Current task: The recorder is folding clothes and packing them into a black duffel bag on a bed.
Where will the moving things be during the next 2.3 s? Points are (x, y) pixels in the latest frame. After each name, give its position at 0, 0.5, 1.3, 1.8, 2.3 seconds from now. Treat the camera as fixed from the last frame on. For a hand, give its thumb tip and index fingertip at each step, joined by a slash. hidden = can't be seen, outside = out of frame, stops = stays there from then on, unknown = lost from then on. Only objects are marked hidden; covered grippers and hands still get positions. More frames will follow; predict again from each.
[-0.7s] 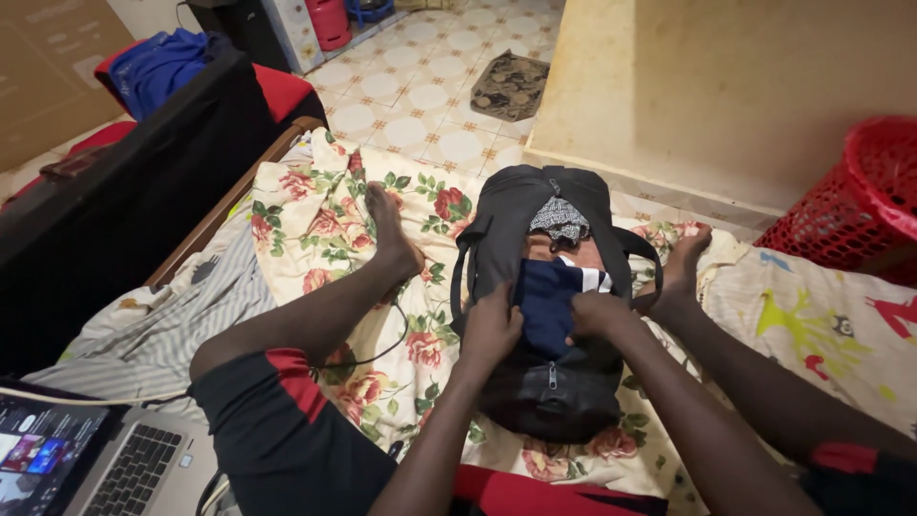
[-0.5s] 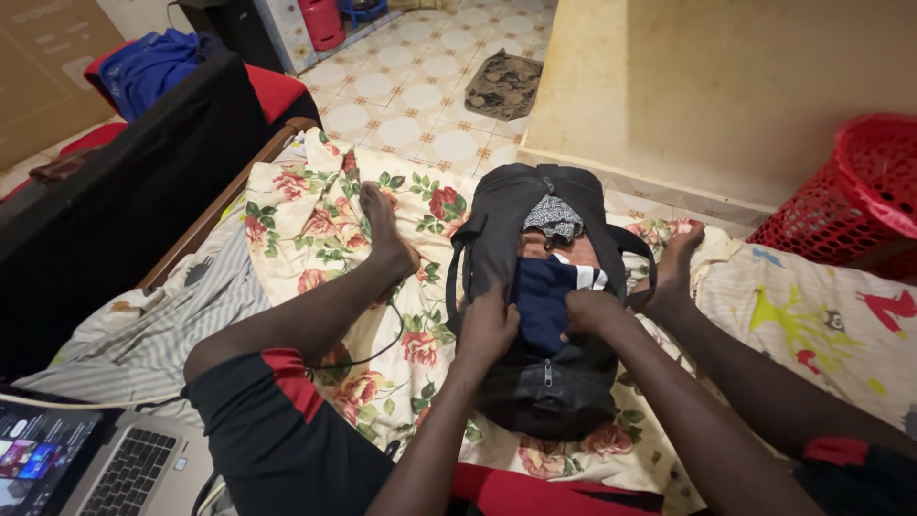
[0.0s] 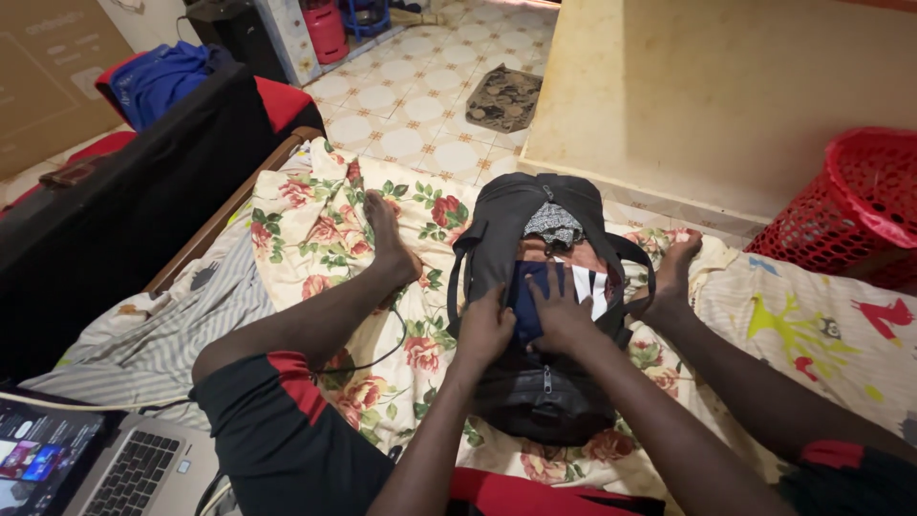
right hand: (533, 355)/(529, 280) (529, 339)/(530, 267) (524, 339)/(529, 273) (513, 302)/(530, 260) (552, 354)/(557, 268)

